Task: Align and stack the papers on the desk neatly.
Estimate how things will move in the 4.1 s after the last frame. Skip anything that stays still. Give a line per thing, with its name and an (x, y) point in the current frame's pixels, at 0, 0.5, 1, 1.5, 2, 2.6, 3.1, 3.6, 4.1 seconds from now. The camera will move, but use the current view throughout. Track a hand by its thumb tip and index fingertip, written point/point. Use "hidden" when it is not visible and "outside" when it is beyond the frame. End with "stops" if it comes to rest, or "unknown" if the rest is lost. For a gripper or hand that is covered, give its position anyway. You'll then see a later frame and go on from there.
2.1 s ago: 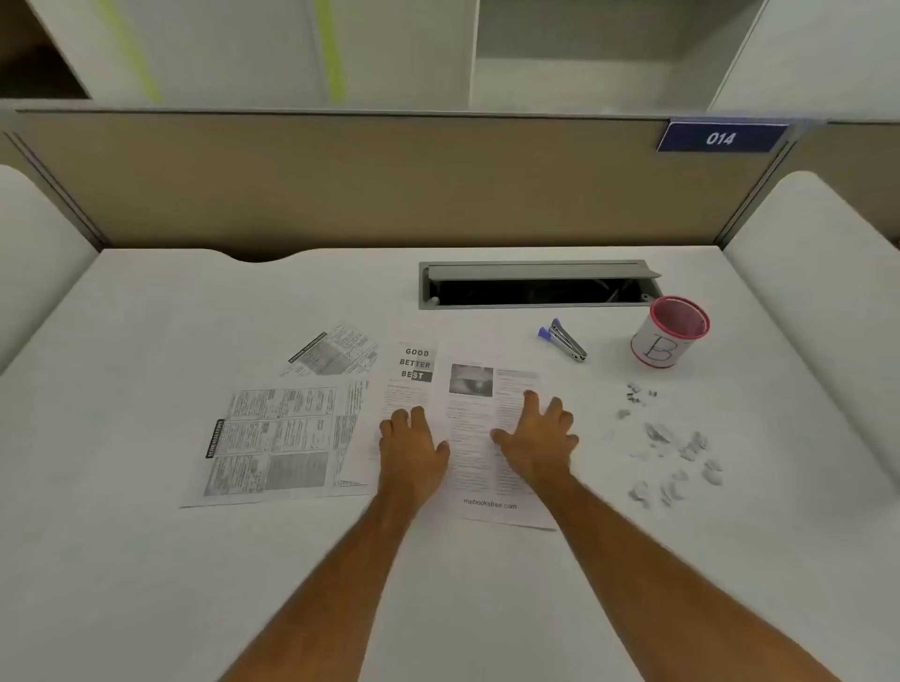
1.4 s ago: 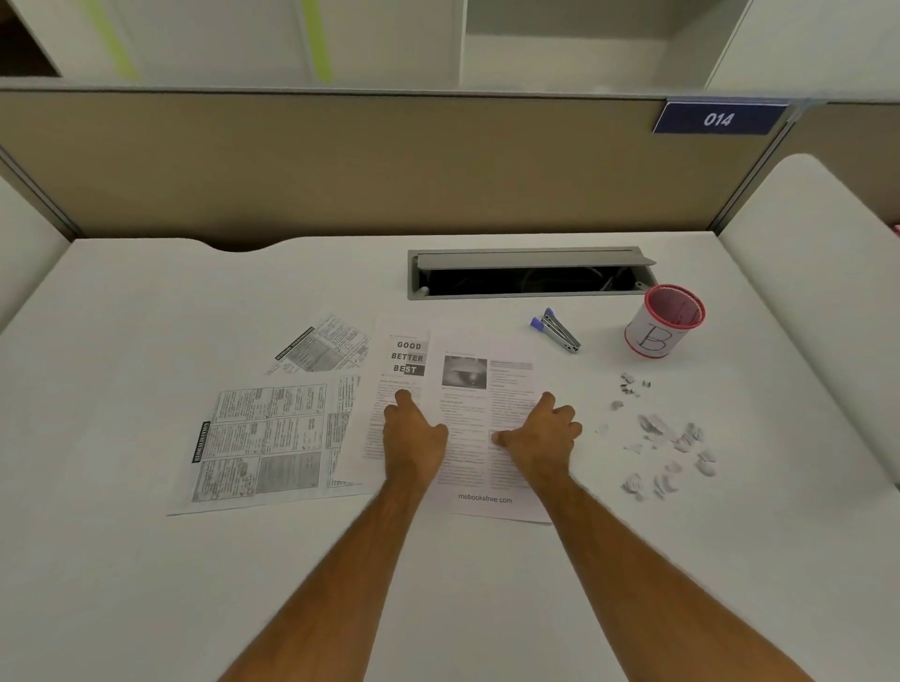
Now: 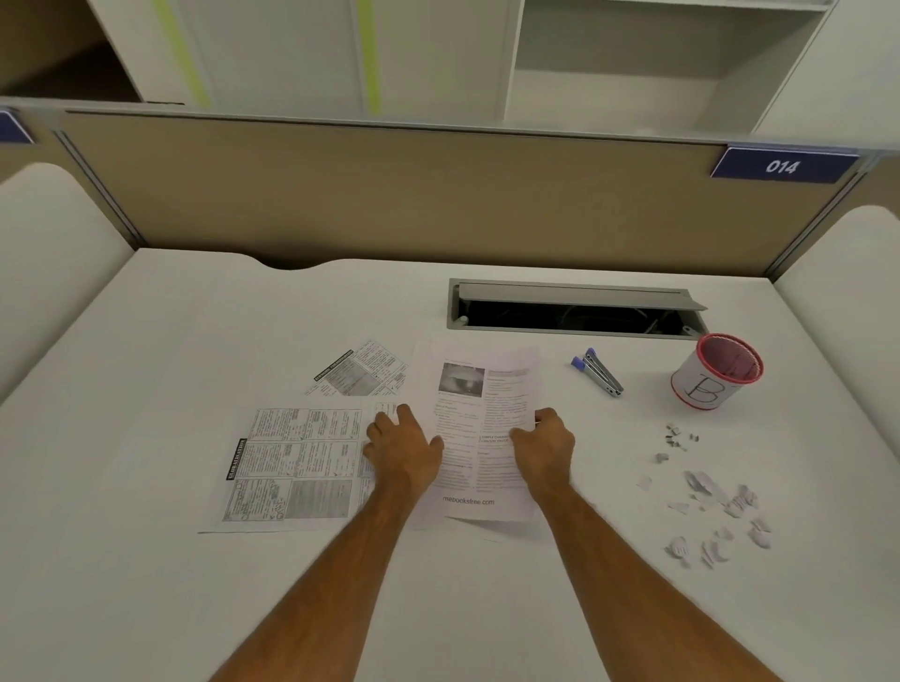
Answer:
printed sheets with photo on top page: (477, 433) (470, 434) (467, 427) (420, 422) (430, 411) (412, 428) (379, 449) (394, 428) (471, 381)
printed form sheet with grey box: (302, 464) (302, 464) (302, 464) (302, 464) (303, 457) (307, 437) (266, 438) hidden hidden
printed form sheet with black label: (360, 374) (360, 374) (360, 374) (360, 374) (360, 374) (426, 363) (374, 444) stops
left hand: (441, 434)/(403, 411) (450, 448)/(399, 408) (428, 418)/(426, 403) (380, 442)/(380, 424) (371, 470)/(328, 445) (360, 456)/(312, 434) (382, 483)/(309, 447) (374, 467)/(293, 437) (359, 440)/(354, 403)
right hand: (515, 425)/(522, 420) (485, 455)/(517, 426) (486, 448)/(529, 412) (483, 395)/(474, 384) (494, 398)/(482, 396) (470, 392)/(460, 397) (396, 418)/(425, 388) (436, 398)/(423, 390) (512, 390)/(511, 377)

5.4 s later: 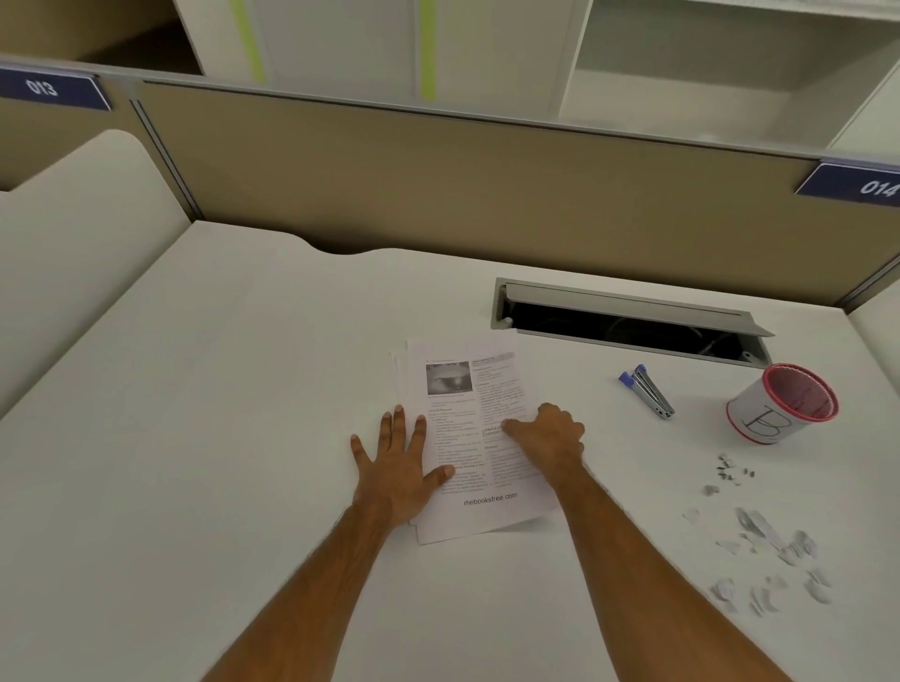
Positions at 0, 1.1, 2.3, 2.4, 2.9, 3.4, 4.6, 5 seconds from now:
printed sheets with photo on top page: (478, 433) (565, 341) (566, 377) (562, 381) (577, 383) (572, 422) (582, 358) (574, 383)
left hand: (454, 462)/(417, 413) (497, 343)/(499, 319) (507, 368)/(505, 346) (505, 375)/(503, 354) (488, 408)/(480, 381) (486, 423)/(491, 399) (514, 358)/(516, 339) (509, 380)/(513, 369)
right hand: (501, 418)/(531, 420) (594, 381)/(604, 353) (596, 406)/(610, 370) (593, 413)/(604, 375) (619, 355)/(612, 366) (582, 380)/(587, 369) (620, 406)/(625, 379) (611, 425)/(621, 395)

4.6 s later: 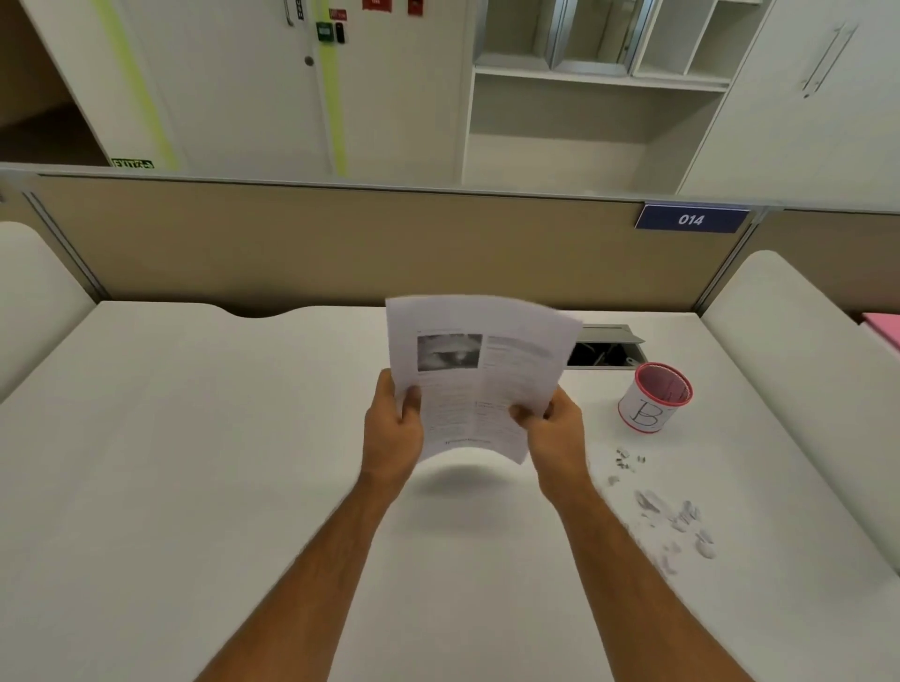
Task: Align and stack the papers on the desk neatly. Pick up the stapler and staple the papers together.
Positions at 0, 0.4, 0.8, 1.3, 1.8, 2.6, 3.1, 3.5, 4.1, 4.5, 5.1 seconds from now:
printed sheets with photo on top page: (475, 380) (475, 403) (463, 463) (466, 497) (465, 501) (471, 517) (481, 550) (487, 566) (488, 573) (490, 568) (496, 562)
blue and silver stapler: (558, 405) (558, 405) (558, 405) (558, 405) (553, 392) (522, 354) (507, 386) (490, 394) (480, 407) stops
left hand: (417, 388)/(417, 371) (418, 408)/(421, 398) (407, 409)/(411, 410) (405, 425)/(406, 445) (414, 431)/(412, 452) (422, 444)/(424, 464) (437, 468)/(441, 481) (444, 481)/(449, 499) (450, 480)/(460, 494) (454, 477)/(463, 472) (467, 471)/(464, 454)
right hand: (514, 416)/(513, 392) (512, 434)/(516, 406) (508, 478)/(508, 458) (500, 479)/(509, 479) (559, 417)/(578, 411) (527, 354)/(535, 367) (503, 360)/(510, 376) (494, 370)/(493, 375) (484, 382)/(481, 394) (479, 388)/(476, 408) (483, 375)/(476, 401)

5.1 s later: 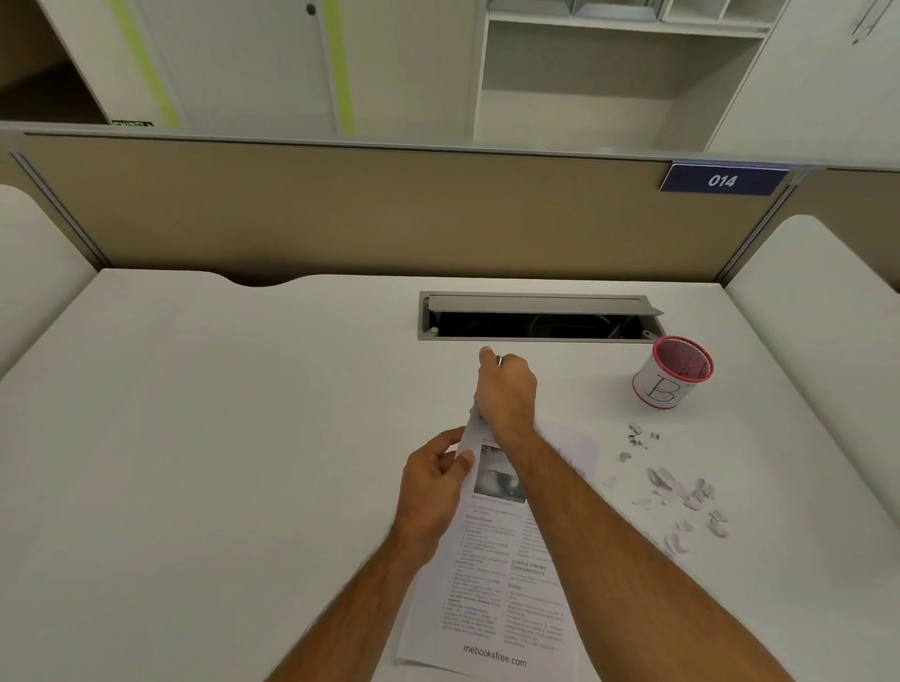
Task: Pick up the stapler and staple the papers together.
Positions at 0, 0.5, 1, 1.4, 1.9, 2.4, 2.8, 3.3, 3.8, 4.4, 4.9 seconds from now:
printed sheets with photo on top page: (503, 541) (502, 539) (500, 536) (481, 500) (436, 417) (427, 388) (431, 411) (448, 432) (482, 532) (473, 522) (472, 509)
blue and silver stapler: (489, 387) (493, 381) (493, 375) (515, 362) (465, 383) (488, 391) (496, 400) (491, 395) (476, 483) (410, 448) (407, 444)
left hand: (474, 449)/(472, 431) (473, 447)/(476, 436) (470, 444)/(479, 454) (435, 424)/(443, 428) (441, 353)/(435, 331) (461, 417)/(448, 359) (464, 428)/(449, 372) (408, 348)/(406, 339) (403, 459)/(404, 448) (382, 456)/(364, 430) (372, 430)/(380, 431)
right hand: (493, 349)/(485, 376) (495, 340)/(488, 365) (493, 334)/(493, 351) (527, 316)/(517, 321) (432, 320)/(431, 325) (461, 343)/(456, 336) (466, 344)/(462, 344) (455, 356)/(463, 324) (467, 477)/(458, 468) (403, 443)/(404, 445) (403, 447)/(405, 440)

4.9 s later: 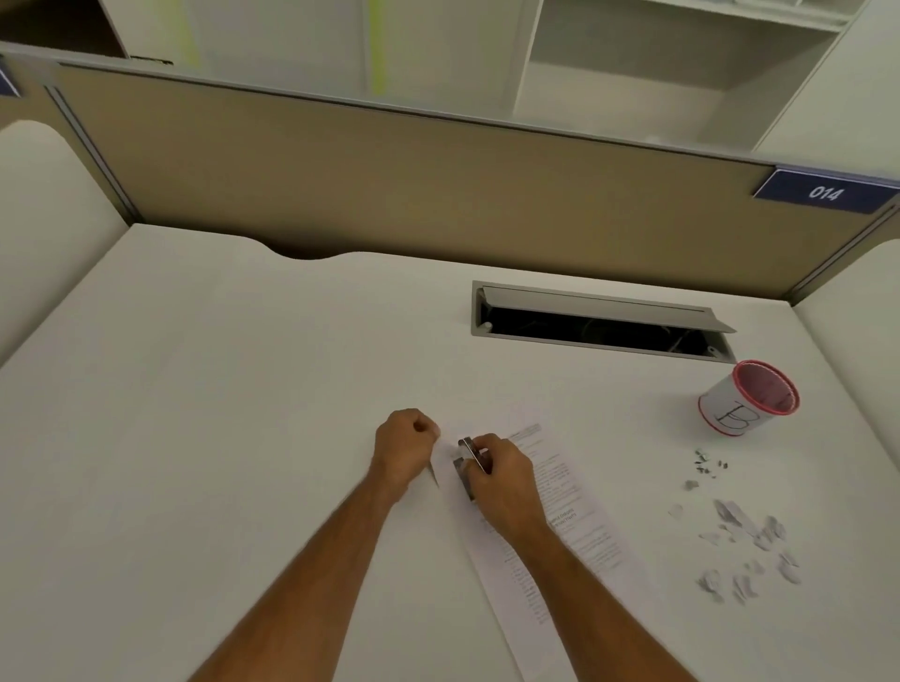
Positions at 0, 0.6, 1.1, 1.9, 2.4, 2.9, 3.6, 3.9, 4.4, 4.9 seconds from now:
printed sheets with photo on top page: (541, 534) (546, 528) (560, 534) (554, 539) (538, 520) stops
blue and silver stapler: (475, 457) (468, 454) (475, 459) (469, 465) (449, 463) (445, 464) (446, 461) (454, 456) (444, 464) (446, 462)
left hand: (429, 433)/(438, 435) (437, 446)/(439, 446) (443, 441)/(449, 449) (423, 455)/(420, 434) (433, 482)/(425, 466) (437, 492)/(431, 475) stops
right hand: (465, 456)/(465, 448) (461, 458)/(456, 441) (472, 462)/(464, 441) (468, 466)/(458, 455) (446, 457)/(439, 440) (443, 463)/(440, 454) (443, 463)/(439, 453) (445, 452)/(442, 440) (441, 466)/(435, 450) (440, 464)/(439, 451)

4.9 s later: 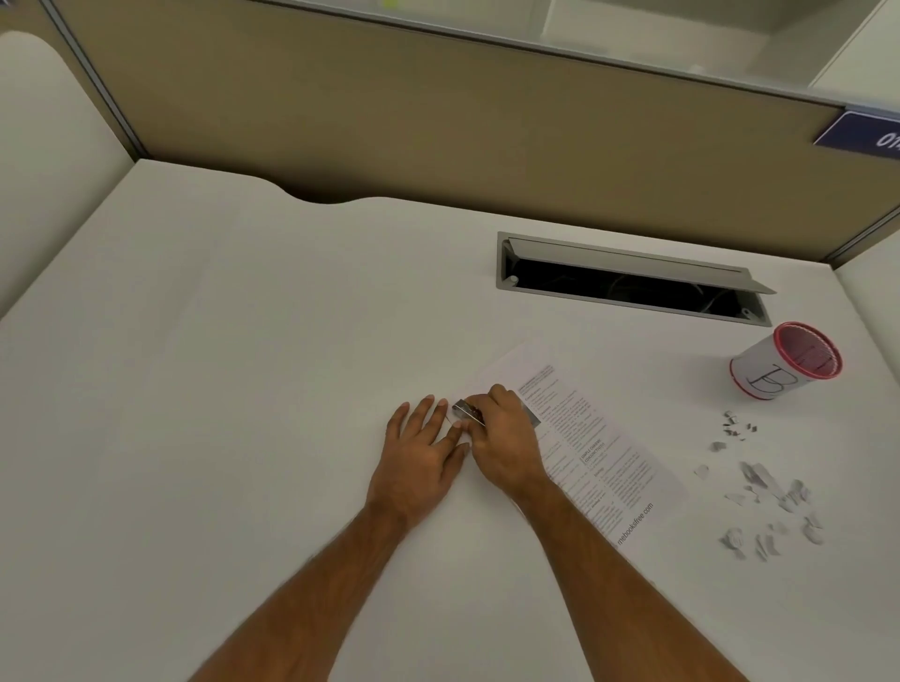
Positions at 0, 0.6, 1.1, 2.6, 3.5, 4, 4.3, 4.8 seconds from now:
blue and silver stapler: (471, 415) (480, 418) (485, 420) (483, 428) (550, 419) stops
right hand: (465, 417)/(463, 404) (465, 412)/(465, 403) (469, 413)/(468, 401) (472, 399)/(467, 416) (473, 395)/(468, 384) (462, 396)/(463, 394) (479, 399)/(472, 399) (469, 399)/(468, 400)

